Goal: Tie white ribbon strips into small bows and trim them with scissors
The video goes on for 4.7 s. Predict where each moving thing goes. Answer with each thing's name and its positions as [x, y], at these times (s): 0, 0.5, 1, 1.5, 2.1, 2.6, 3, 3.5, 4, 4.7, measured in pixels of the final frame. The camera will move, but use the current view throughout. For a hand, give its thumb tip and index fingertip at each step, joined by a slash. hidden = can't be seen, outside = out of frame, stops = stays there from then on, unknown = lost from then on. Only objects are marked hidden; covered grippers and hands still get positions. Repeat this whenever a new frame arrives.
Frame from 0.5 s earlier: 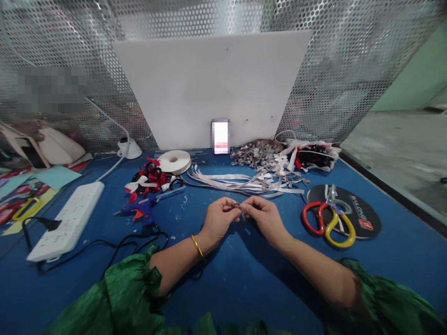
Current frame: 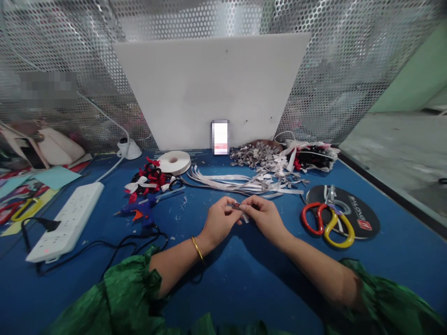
small white-grey ribbon bow: [240, 209] [240, 205] [237, 208] [242, 205] [241, 208] [241, 203] [240, 205] [242, 197] [237, 207] [241, 206]
left hand: [243, 212]/[238, 207] [243, 209]/[244, 213] [240, 211]/[241, 220] [248, 212]/[251, 215] [248, 213]/[248, 218] [238, 201]/[236, 202] [238, 201]/[235, 204] [235, 196]/[233, 200] [242, 205]/[240, 207] [241, 203]/[239, 206]
right hand: [240, 206]/[241, 210] [242, 204]/[243, 208] [241, 207]/[242, 210] [243, 203]/[246, 210] [242, 207]/[244, 211] [252, 191]/[247, 201] [244, 205]/[246, 207] [249, 198]/[253, 204] [242, 215]/[240, 211] [244, 200]/[246, 204]

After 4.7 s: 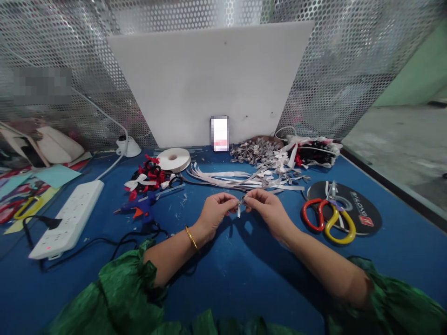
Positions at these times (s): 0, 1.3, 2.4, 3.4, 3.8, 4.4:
small white-grey ribbon bow: [241, 203] [242, 210] [239, 200] [240, 212] [240, 212] [241, 208]
left hand: [241, 200]/[239, 203] [245, 207]/[243, 212] [238, 196]/[234, 200] [244, 203]/[244, 212] [243, 204]/[238, 213] [239, 196]/[236, 208]
right hand: [244, 197]/[246, 201] [242, 202]/[249, 211] [248, 194]/[248, 201] [242, 204]/[252, 215] [243, 206]/[255, 215] [245, 200]/[255, 211]

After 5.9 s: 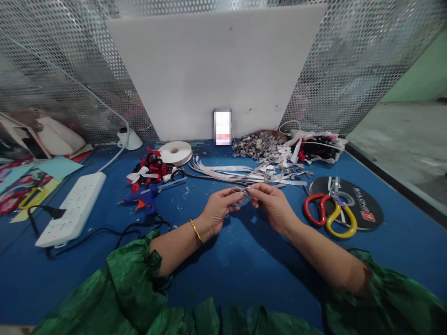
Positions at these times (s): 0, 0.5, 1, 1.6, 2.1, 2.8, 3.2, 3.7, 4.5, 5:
small white-grey ribbon bow: [245, 191] [240, 190] [240, 190] [240, 190] [235, 194] [235, 195] [238, 197] [241, 191] [243, 198] [244, 203]
left hand: [244, 193]/[243, 192] [226, 182]/[238, 187] [221, 180]/[238, 187] [219, 179]/[238, 186] [219, 179]/[240, 187] [221, 179]/[242, 187] [228, 181]/[245, 189] [236, 189]/[237, 190] [241, 196]/[239, 194] [244, 196]/[243, 202]
right hand: [249, 190]/[250, 193] [254, 183]/[248, 190] [253, 182]/[248, 190] [254, 182]/[248, 191] [254, 182]/[248, 191] [244, 194]/[243, 191] [245, 193]/[245, 193] [253, 185]/[249, 188] [248, 194]/[255, 201] [248, 193]/[254, 203]

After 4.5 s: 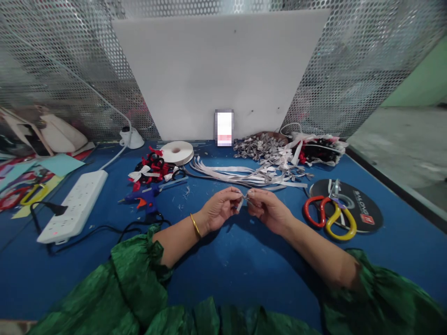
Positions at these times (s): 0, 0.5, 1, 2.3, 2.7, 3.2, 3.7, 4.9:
small white-grey ribbon bow: [244, 198] [245, 203] [243, 205] [246, 207] [246, 204] [244, 200] stops
left hand: [243, 197]/[240, 195] [245, 197]/[244, 203] [245, 200]/[243, 205] [252, 204]/[245, 207] [249, 197]/[247, 205] [243, 190]/[242, 198] [245, 195]/[239, 199] [243, 192]/[239, 196]

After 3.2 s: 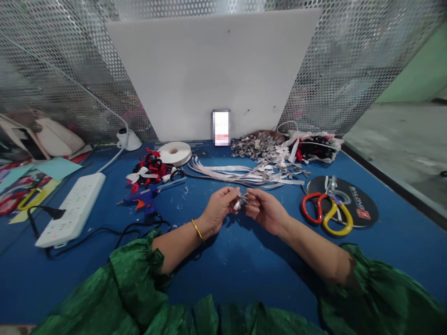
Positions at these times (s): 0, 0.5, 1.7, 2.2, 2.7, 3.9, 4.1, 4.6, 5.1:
small white-grey ribbon bow: [242, 199] [241, 199] [242, 196] [238, 192] [239, 192] [247, 191] [244, 196] [240, 194] [237, 193]
left hand: [241, 189]/[240, 197] [242, 194]/[237, 198] [240, 190]/[237, 195] [236, 188]/[233, 193] [237, 187]/[234, 192] [214, 166]/[250, 184] [213, 165]/[248, 192] [212, 165]/[244, 190] [238, 192]/[236, 191]
right hand: [247, 189]/[255, 200] [246, 189]/[255, 200] [248, 189]/[252, 197] [245, 189]/[246, 193] [246, 189]/[250, 196] [256, 180]/[252, 191] [257, 180]/[249, 191] [251, 184]/[247, 193] [246, 190]/[249, 195]

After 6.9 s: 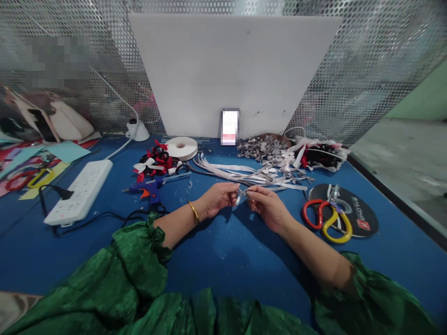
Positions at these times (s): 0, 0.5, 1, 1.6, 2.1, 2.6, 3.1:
small white-grey ribbon bow: [242, 194] [245, 190] [244, 189] [235, 181] [239, 192] [239, 197] hidden
left hand: [242, 186]/[239, 192] [236, 177]/[240, 186] [244, 189]/[246, 187] [219, 172]/[237, 176] [228, 176]/[248, 186] [226, 174]/[239, 182] [224, 174]/[233, 179]
right hand: [248, 193]/[249, 193] [254, 188]/[256, 192] [251, 189]/[251, 192] [255, 185]/[251, 187] [247, 190]/[249, 190] [243, 200]/[248, 202] [254, 185]/[251, 186]

